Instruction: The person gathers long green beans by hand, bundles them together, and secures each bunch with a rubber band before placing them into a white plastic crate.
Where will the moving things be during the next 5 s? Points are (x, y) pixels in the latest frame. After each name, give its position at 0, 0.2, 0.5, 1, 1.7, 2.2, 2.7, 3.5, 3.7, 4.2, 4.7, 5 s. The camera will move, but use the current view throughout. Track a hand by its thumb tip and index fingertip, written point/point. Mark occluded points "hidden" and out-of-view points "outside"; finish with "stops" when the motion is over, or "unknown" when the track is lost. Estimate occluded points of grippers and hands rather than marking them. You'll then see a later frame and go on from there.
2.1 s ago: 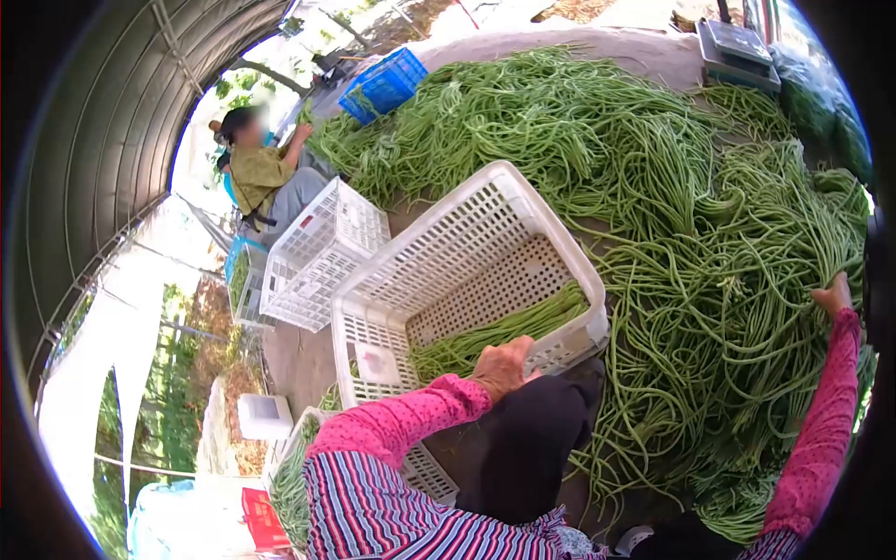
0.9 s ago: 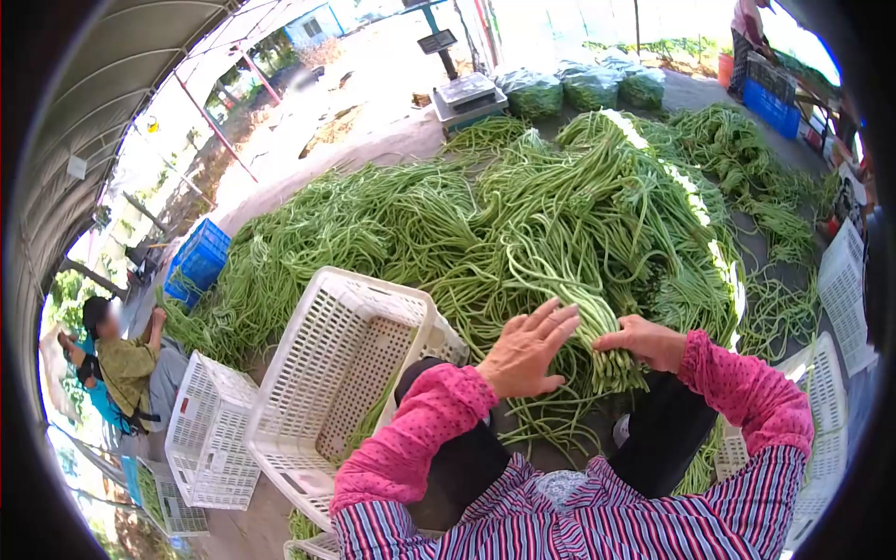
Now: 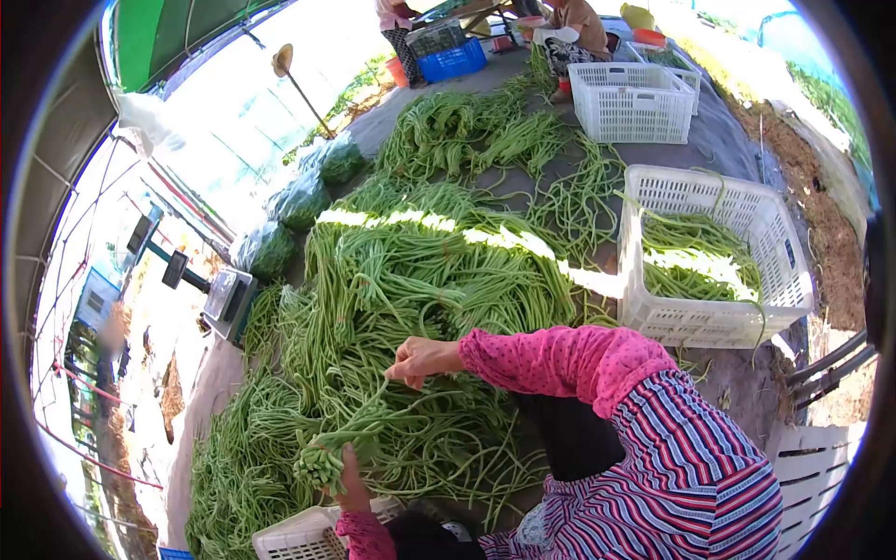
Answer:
bunch of long green beans with red rubber band: (350, 441) (330, 455) (307, 522) (351, 521) (324, 432) (315, 440) (326, 441) (340, 446) (359, 451) (330, 460) (315, 450) (328, 456)
few loose long green beans: hidden hidden hidden hidden hidden hidden (376, 433) (357, 427) (353, 426) (343, 422) (330, 420) (333, 429)
left hand: (347, 449)/(331, 439) (321, 470)/(298, 459) (251, 522)/(235, 518) (291, 509)/(271, 464) (269, 433)/(286, 405) (298, 425)/(302, 415) (295, 429)/(309, 419) (318, 430)/(324, 422) (311, 431)/(321, 420) (259, 459)/(271, 441) (273, 438)/(291, 427) (299, 431)/(305, 422)
right hand: (385, 373)/(404, 378) (390, 374)/(407, 377) (389, 376)/(403, 377) (358, 448)/(363, 450) (346, 443)/(347, 438) (323, 433)/(327, 421) (317, 418)/(327, 431) (331, 426)/(346, 439) (330, 433)/(347, 443) (349, 429)/(366, 436) (328, 430)/(340, 436) (337, 440)/(342, 435)

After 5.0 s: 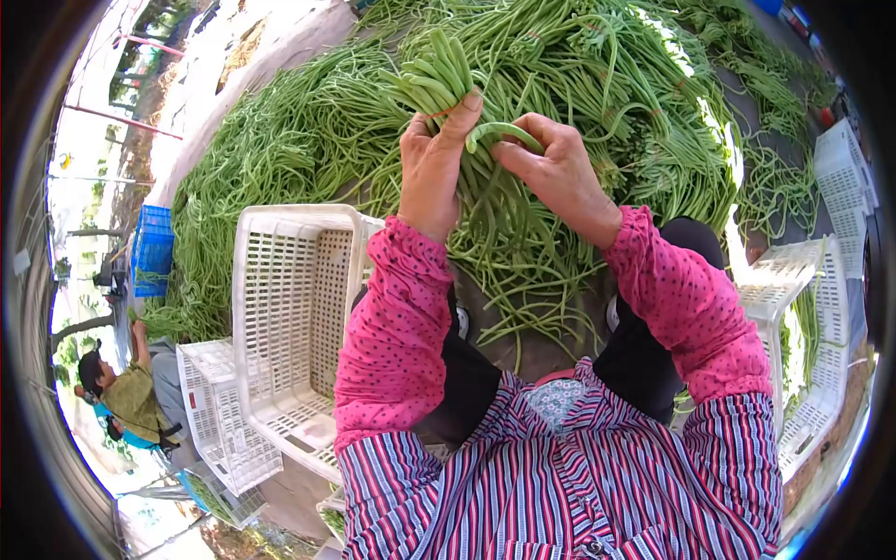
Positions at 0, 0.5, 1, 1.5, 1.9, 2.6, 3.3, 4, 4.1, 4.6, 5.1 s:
bunch of long green beans with red rubber band: (473, 161) (490, 169) (444, 146) (435, 153) (444, 165) (471, 153) (463, 156) (466, 163) (465, 162) (462, 167) (470, 167)
few loose long green beans: (504, 132) (509, 148) (520, 219) (547, 217) (566, 145) (514, 179) (502, 215) (511, 157) (512, 154) (505, 169) (499, 192)
left hand: (473, 97)/(469, 94) (498, 117)/(480, 109) (382, 89)/(408, 82) (394, 104)/(400, 99) (413, 118)/(420, 117) (439, 105)/(450, 102) (414, 107)/(427, 104) (438, 110)/(447, 109) (439, 111)/(448, 111) (429, 114)/(442, 117) (436, 117)/(451, 118)
right hand: (502, 150)/(504, 148) (518, 168)/(517, 155) (536, 218)/(539, 210) (568, 217)/(566, 209) (553, 146)/(542, 159) (512, 199)/(528, 177) (510, 218)/(511, 201) (509, 174)/(509, 177) (508, 170)/(506, 180) (508, 184)/(516, 183) (506, 202)/(497, 206)

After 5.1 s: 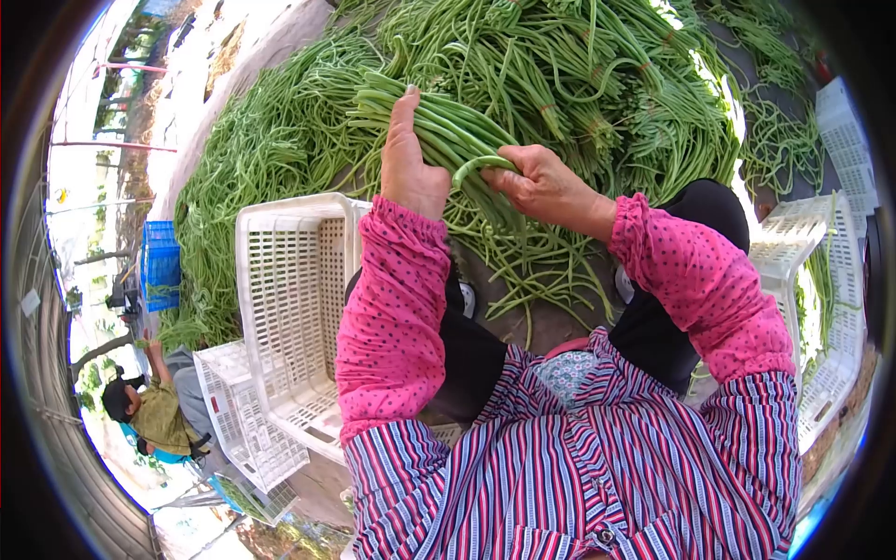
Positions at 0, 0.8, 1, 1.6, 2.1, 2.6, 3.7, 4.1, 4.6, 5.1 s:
bunch of long green beans with red rubber band: (448, 140) (391, 145) (407, 134) (428, 113) (461, 57) (410, 122) (419, 117) (423, 107) (444, 105) (424, 111)
few loose long green beans: (480, 162) (690, 147) (824, 167) hidden hidden hidden hidden hidden hidden hidden
left hand: (405, 94)/(422, 93) (305, 117)/(327, 110) (314, 102)/(334, 96) (334, 55)/(357, 52) (332, 19)/(344, 30) (350, 78)/(373, 61) (366, 73)/(391, 63) (348, 59)/(392, 45) (396, 51)/(456, 44) (317, 78)/(369, 42)
right hand: (488, 172)/(481, 178) (715, 60)/(689, 67) unknown

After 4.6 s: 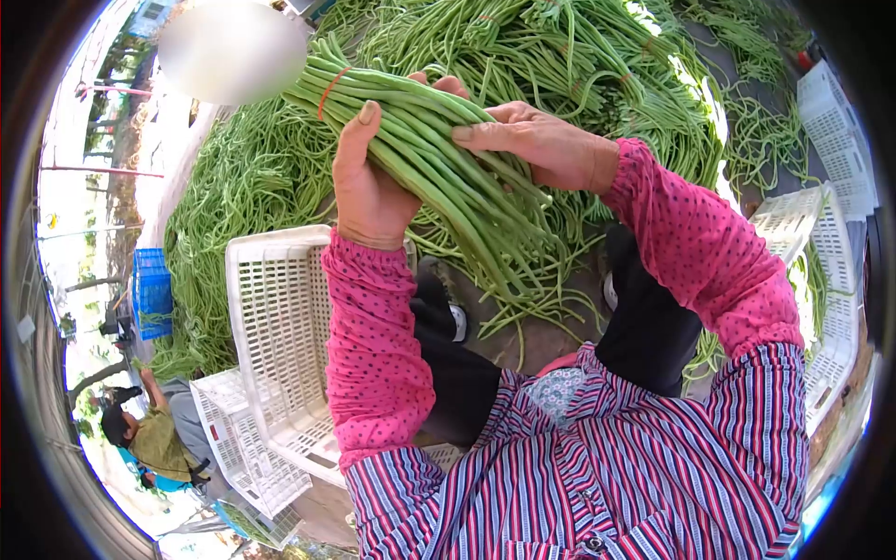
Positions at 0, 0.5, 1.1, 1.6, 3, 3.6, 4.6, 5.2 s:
bunch of long green beans with red rubber band: (420, 144) (401, 150) (400, 142) (395, 143) (369, 170) (355, 157) (501, 96) (425, 131)
few loose long green beans: hidden hidden hidden (441, 106) (488, 114) (421, 61) hidden hidden
left hand: (369, 94)/(430, 77) (293, 122)/(343, 80) (292, 119)/(339, 73) (303, 118)/(349, 80) (273, 156)/(306, 118) (289, 129)/(329, 102) (527, 164)/(486, 128) (397, 149)/(415, 104)
right hand: (460, 139)/(444, 149) (492, 92)/(488, 89) (473, 144)/(472, 134) (482, 112)/(487, 116) (573, 111)/(579, 125) (432, 127)/(432, 97) (477, 90)/(480, 44) (477, 142)/(468, 92)

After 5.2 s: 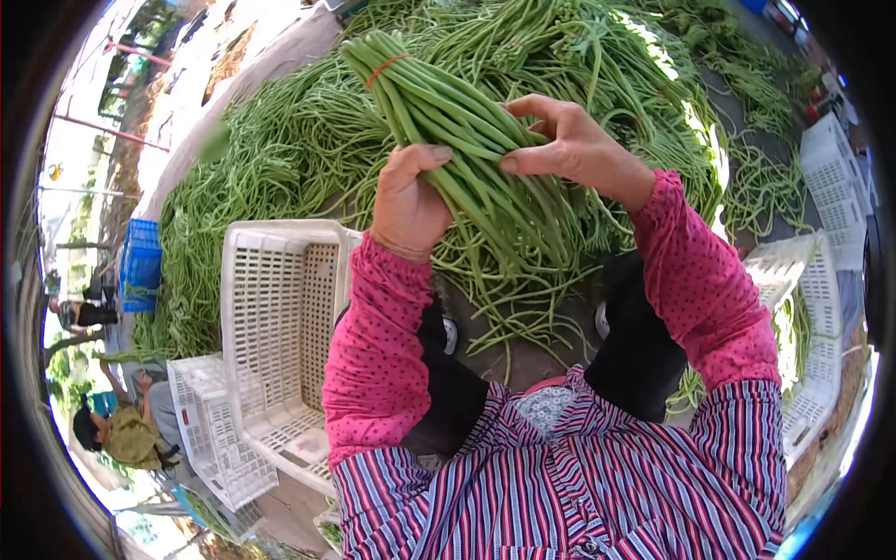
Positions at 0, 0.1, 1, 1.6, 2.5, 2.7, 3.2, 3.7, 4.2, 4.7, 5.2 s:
bunch of long green beans with red rubber band: (462, 140) (461, 147) (463, 141) (459, 143) (459, 159) (465, 157) (423, 153) (448, 156) (471, 173) (461, 163) (474, 157)
few loose long green beans: hidden hidden hidden hidden (497, 145) (506, 149) (556, 125) (480, 135) (496, 155) (569, 242) (515, 150)
left hand: (435, 152)/(456, 113) (434, 158)/(456, 111) (422, 147)/(441, 96) (388, 134)/(404, 92) (398, 123)/(417, 108) (396, 124)/(411, 111) (355, 119)/(376, 103) (407, 123)/(424, 111) (427, 132)/(443, 126) (400, 121)/(417, 115) (433, 121)/(456, 115)
right hand: (509, 158)/(504, 111) (518, 155)/(501, 123) (529, 105)/(515, 104) (514, 139)/(523, 125) (507, 181)/(518, 190) (520, 189)/(533, 202) (544, 144)/(549, 158) (475, 164)/(489, 155) (492, 186)/(506, 182) (577, 282)/(582, 295) (491, 171)/(495, 162)

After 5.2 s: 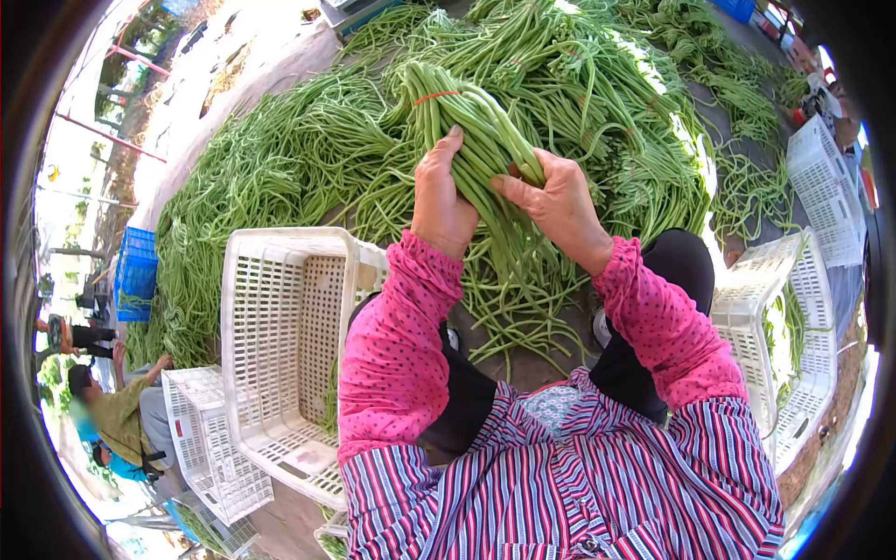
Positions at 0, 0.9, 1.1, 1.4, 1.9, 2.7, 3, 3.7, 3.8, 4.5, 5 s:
bunch of long green beans with red rubber band: (487, 161) (459, 163) (453, 161) (472, 164) (506, 136) (467, 158) (474, 148) (474, 148) (476, 147) (492, 142) (526, 115)
few loose long green beans: (525, 154) (849, 242) (836, 305) hidden hidden hidden hidden hidden hidden hidden hidden
left hand: (450, 128)/(471, 123) (407, 123)/(435, 106) (405, 129)/(439, 103) (441, 139)/(461, 110) (477, 167)/(456, 128) (461, 128)/(460, 124) (465, 124)/(464, 121) (462, 134)/(471, 130) (466, 133)/(469, 127) (523, 158)/(494, 132) (498, 202)/(498, 188)

